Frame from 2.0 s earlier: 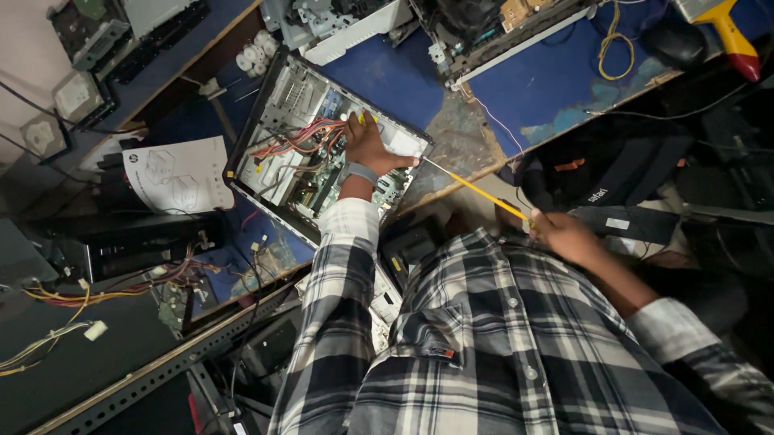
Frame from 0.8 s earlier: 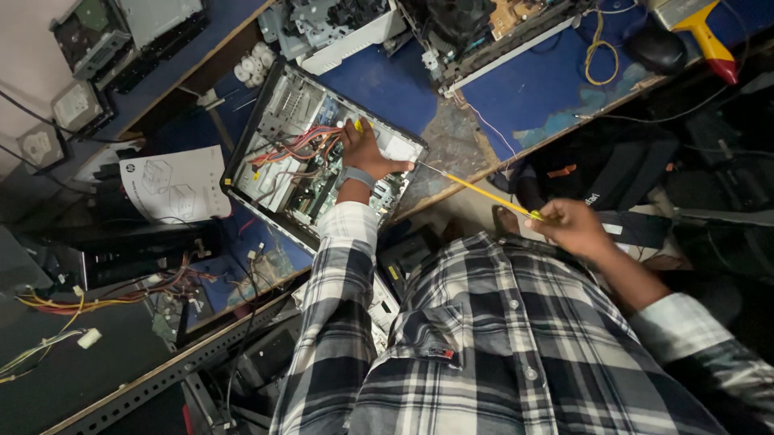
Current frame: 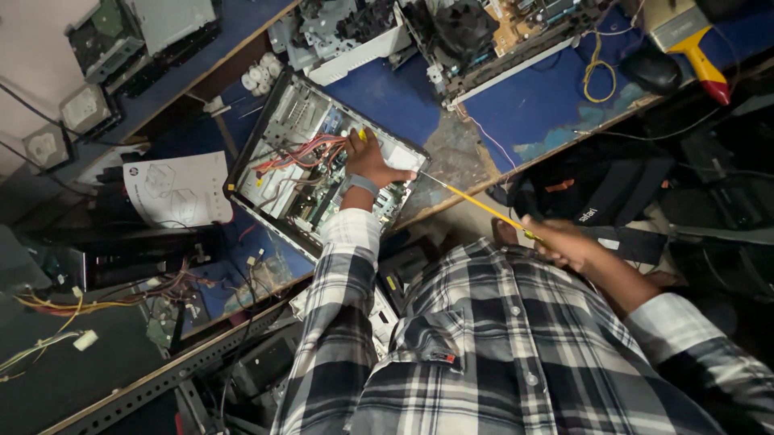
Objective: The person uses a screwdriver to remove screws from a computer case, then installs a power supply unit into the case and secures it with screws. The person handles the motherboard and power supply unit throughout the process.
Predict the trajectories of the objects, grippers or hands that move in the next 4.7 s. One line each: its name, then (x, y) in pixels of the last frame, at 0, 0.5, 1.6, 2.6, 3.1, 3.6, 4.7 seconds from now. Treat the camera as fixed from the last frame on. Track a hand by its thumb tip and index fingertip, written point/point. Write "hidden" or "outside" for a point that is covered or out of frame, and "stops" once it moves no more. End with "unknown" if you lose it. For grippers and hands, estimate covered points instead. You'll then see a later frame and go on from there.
long yellow screwdriver: (486, 208) (488, 209) (491, 212) (486, 218) (483, 219) (477, 217) (557, 199)
left hand: (415, 178)/(363, 125) (417, 177)/(366, 125) (417, 185)/(369, 129) (415, 183)/(367, 128) (410, 186)/(361, 129) (404, 190)/(355, 133) (462, 162)/(459, 150)
right hand: (525, 218)/(531, 242) (526, 230)/(531, 242) (522, 242)/(527, 248) (510, 240)/(519, 246) (505, 251)/(521, 251) (506, 244)/(513, 236) (587, 236)/(584, 249)

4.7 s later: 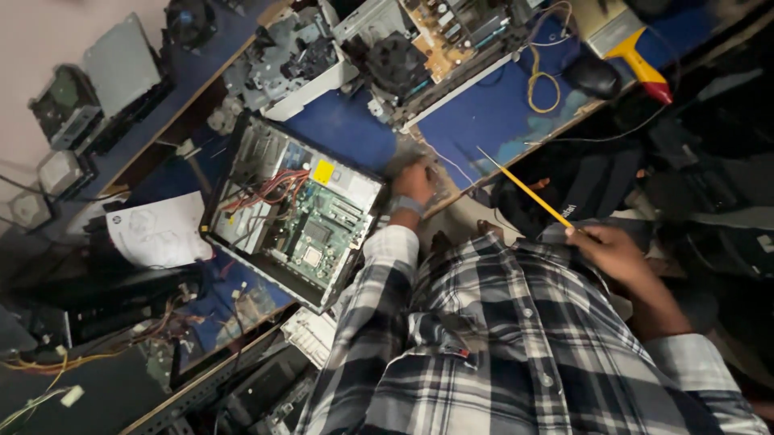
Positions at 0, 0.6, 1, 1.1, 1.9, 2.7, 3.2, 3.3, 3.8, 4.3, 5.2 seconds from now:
long yellow screwdriver: (536, 198) (551, 209) (532, 207) (523, 209) (484, 219) stops
left hand: (437, 171)/(434, 159) (438, 159)/(436, 154) (435, 187)/(433, 179) (431, 194)/(432, 187) (397, 215)/(398, 207) (399, 207)/(401, 199) (407, 211)/(410, 206) (411, 217)/(411, 212) (398, 206)/(401, 198) (402, 205)/(404, 196) (405, 200)/(404, 191)
right hand: (568, 233)/(568, 245) (587, 247)/(586, 254) (575, 238)/(577, 252) (568, 236)/(576, 254) (531, 229)/(548, 242) (534, 234)/(540, 236) (535, 233)/(548, 242) (538, 233)/(549, 246) (539, 234)/(549, 246) (540, 233)/(541, 242) (532, 231)/(542, 247)

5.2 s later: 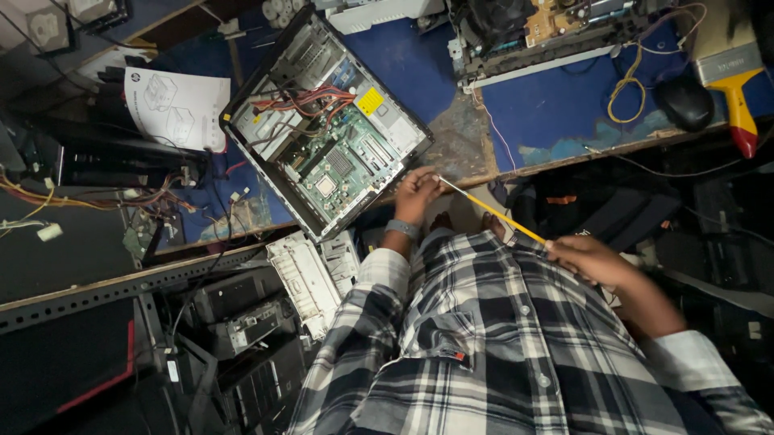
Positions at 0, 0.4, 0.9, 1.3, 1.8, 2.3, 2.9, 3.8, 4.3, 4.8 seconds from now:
long yellow screwdriver: (508, 220) (497, 213) (491, 219) (490, 221) (488, 213) (495, 215) (496, 212) (489, 212) stops
small metal screw: (437, 176) (438, 164) (437, 167) (436, 169) (433, 166) (437, 165) (437, 162) stops
left hand: (438, 169)/(440, 159) (438, 157)/(442, 152) (438, 153)/(438, 146) (435, 155)/(433, 150) (450, 164)/(450, 160) (459, 164)/(457, 161) (464, 160)/(462, 156) (462, 163)/(460, 157) (462, 164)/(461, 160) (469, 157)/(461, 162)
right hand: (549, 243)/(551, 261) (528, 238)/(529, 253) (508, 237)/(511, 254) (509, 239)/(507, 257) (508, 239)/(509, 246) (522, 219)/(525, 250) (519, 236)/(522, 236) (519, 223)/(524, 238) (517, 225)/(504, 250) (513, 227)/(514, 238)

